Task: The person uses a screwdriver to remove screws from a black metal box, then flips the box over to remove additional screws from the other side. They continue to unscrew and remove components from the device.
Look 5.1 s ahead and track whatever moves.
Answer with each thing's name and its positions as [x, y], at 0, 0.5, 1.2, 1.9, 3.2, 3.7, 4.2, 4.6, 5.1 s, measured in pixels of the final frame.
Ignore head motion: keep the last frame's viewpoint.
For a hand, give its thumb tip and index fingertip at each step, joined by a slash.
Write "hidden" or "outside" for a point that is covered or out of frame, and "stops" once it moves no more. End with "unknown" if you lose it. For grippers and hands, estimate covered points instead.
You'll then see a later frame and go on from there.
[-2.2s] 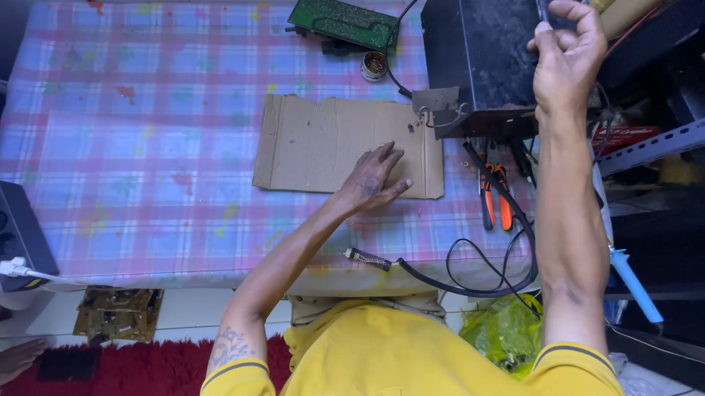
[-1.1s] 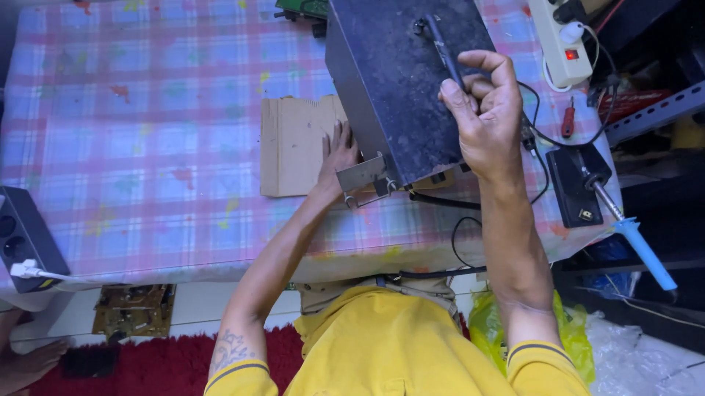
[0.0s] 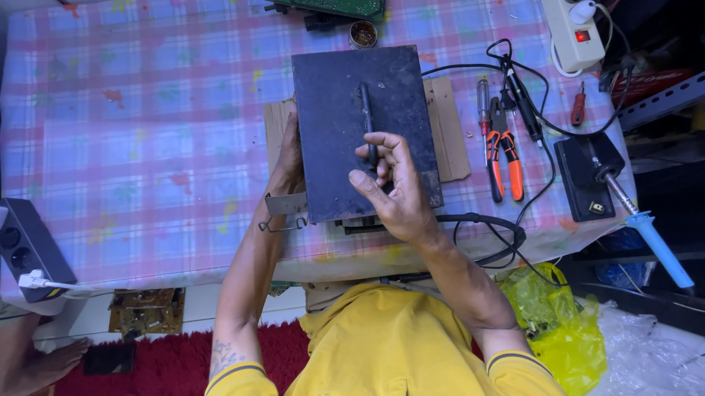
black metal box with handle: [366, 134] [353, 144] stops
clear-handled screwdriver with red collar: [484, 116] [484, 116] [496, 102] [536, 85] [480, 47] [481, 47] [476, 53] stops
left hand: [268, 120]/[297, 103] [263, 110]/[278, 92] [462, 97]/[464, 60] [478, 112]/[463, 122] [417, 40]/[413, 61] [412, 42]/[413, 65] [413, 42]/[412, 66] [413, 42]/[412, 60] [411, 37]/[410, 40]
right hand: [356, 175]/[369, 139] [387, 192]/[398, 144] [492, 98]/[498, 91] [556, 73]/[604, 55] [487, 30]/[515, 17] [484, 33]/[516, 20] [498, 25]/[504, 45] [486, 39]/[499, 34] [487, 39]/[501, 36]

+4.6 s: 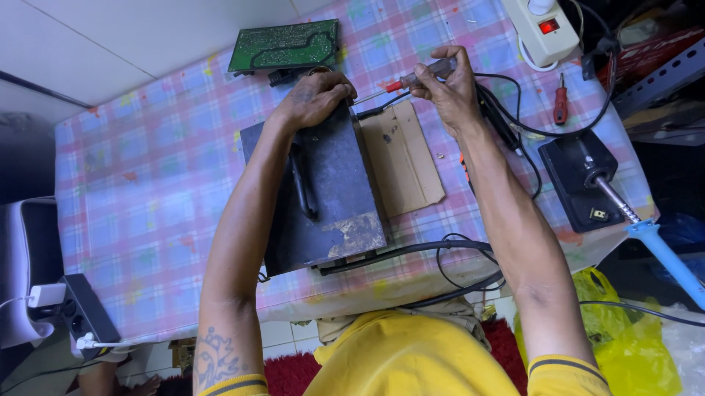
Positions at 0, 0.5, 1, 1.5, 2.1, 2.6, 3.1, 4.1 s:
left hand: [344, 86]/[351, 101] [340, 83]/[344, 84] [340, 83]/[349, 88] [341, 83]/[356, 103] [342, 84]/[356, 103] [345, 87]/[356, 105] [352, 101]/[356, 106] [369, 97]/[370, 88]
right hand: [418, 66]/[434, 56] [420, 64]/[438, 56] [421, 64]/[439, 57] [422, 64]/[439, 58] [421, 57]/[436, 67] [423, 62]/[435, 65] [377, 87]/[421, 108] [399, 88]/[405, 79]

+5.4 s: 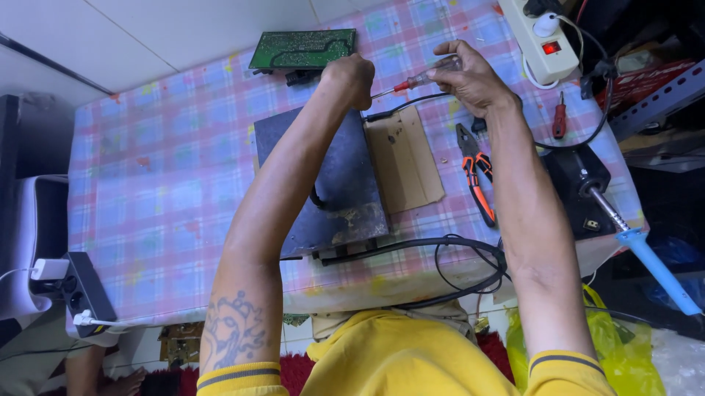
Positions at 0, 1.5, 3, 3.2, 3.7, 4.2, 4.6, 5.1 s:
clear-handled screwdriver with red collar: [416, 81] [417, 80] [450, 73] [489, 136] [456, 220] [453, 217] stops
left hand: [352, 96]/[356, 96] [352, 99]/[354, 103] [376, 95]/[368, 88] [385, 104]/[393, 111] [407, 221]/[390, 222] [409, 219]/[384, 226] [406, 217]/[383, 224] [408, 216]/[388, 221]
right hand: [430, 74]/[435, 55] [430, 72]/[433, 46] [474, 58]/[486, 43] [524, 118]/[539, 99] [524, 204]/[507, 197] [524, 202]/[507, 195] [526, 206]/[510, 199] [524, 202]/[502, 187]

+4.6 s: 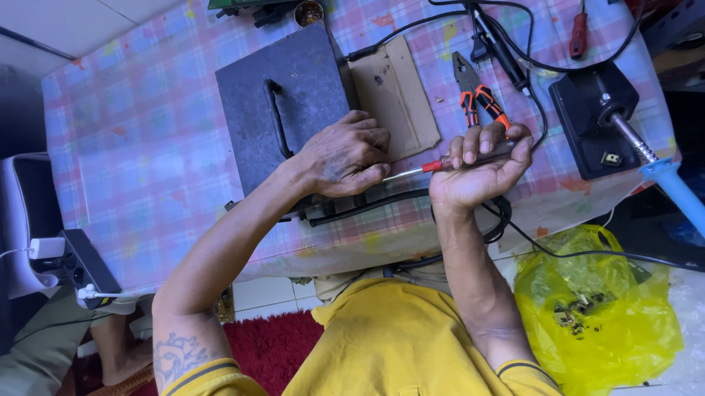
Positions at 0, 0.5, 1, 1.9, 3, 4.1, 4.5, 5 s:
clear-handled screwdriver with red collar: [446, 164] [445, 158] [447, 167] [454, 162] [454, 157] [469, 153] [430, 142] [124, 168]
left hand: [390, 166]/[368, 177] [392, 165]/[373, 173] [389, 167]/[365, 173] [391, 184]/[381, 175] [390, 181]/[381, 172] [388, 177]/[398, 157] [298, 116]/[312, 119] [147, 201]/[157, 207]
right hand: [530, 143]/[512, 136] [528, 137]/[503, 122] [529, 147]/[506, 139] [494, 141]/[483, 140] [510, 140]/[490, 124] [539, 138]/[515, 121] [541, 125]/[486, 65] [69, 137]/[55, 126]

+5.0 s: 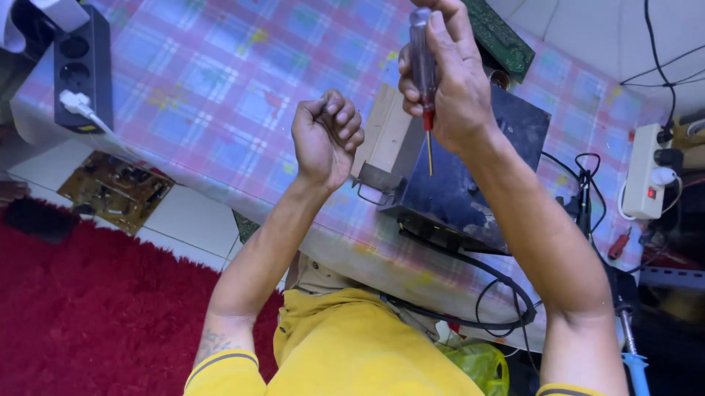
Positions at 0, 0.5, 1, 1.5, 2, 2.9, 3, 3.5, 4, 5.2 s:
clear-handled screwdriver with red collar: [425, 90] [446, 42] outside [385, 2] [375, 22] [368, 35] [367, 41] [371, 36] hidden hidden
left hand: [328, 102]/[331, 116] [353, 109]/[362, 113] [425, 57]/[437, 55] [438, 74]/[444, 67] [439, 78]/[442, 72] [437, 76]/[418, 88] [438, 83]/[426, 93] [432, 84]/[430, 98] [426, 96]/[428, 105] [451, 99]/[437, 90]
right hand: [437, 27]/outside outside outside outside [345, 12]/[339, 12] [337, 21]/[343, 35] [342, 26]/[344, 38] [344, 21]/[346, 32] [337, 23]/[347, 44] [340, 13]/[338, 38]

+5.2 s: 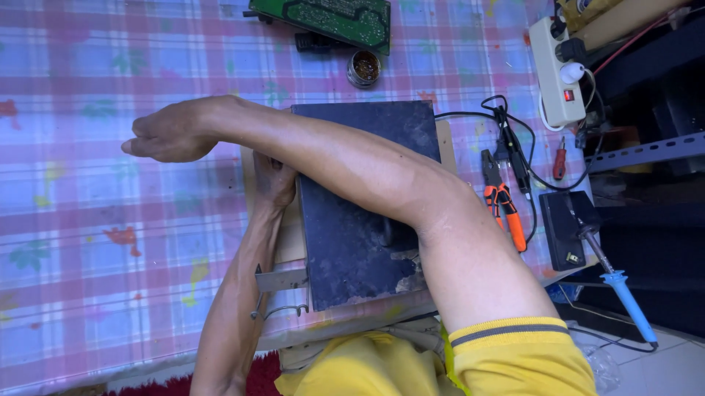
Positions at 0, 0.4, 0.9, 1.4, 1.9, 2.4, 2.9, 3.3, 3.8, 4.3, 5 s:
clear-handled screwdriver with red collar: hidden hidden hidden [204, 111] [208, 116] [211, 120] [201, 121] [197, 112] [198, 119] [208, 121] [205, 134]
left hand: [319, 150]/[300, 144] [324, 157]/[305, 136] [330, 168]/[308, 127] [324, 168]/[301, 115] [319, 175]/[299, 116] [275, 139]/[279, 142] [295, 128]/[294, 137] [296, 128]/[295, 136] [295, 130]/[297, 139] [294, 128]/[286, 148] [294, 130]/[288, 150]
right hand: [123, 148]/[154, 153] [126, 156]/[159, 151] [145, 157]/[126, 165] [126, 99]/[125, 116] [127, 123]/[138, 146] [115, 109]/[124, 140] [122, 101]/[150, 127] [127, 114]/[141, 115] [127, 90]/[153, 134] [138, 112]/[161, 127] [136, 121]/[159, 149]

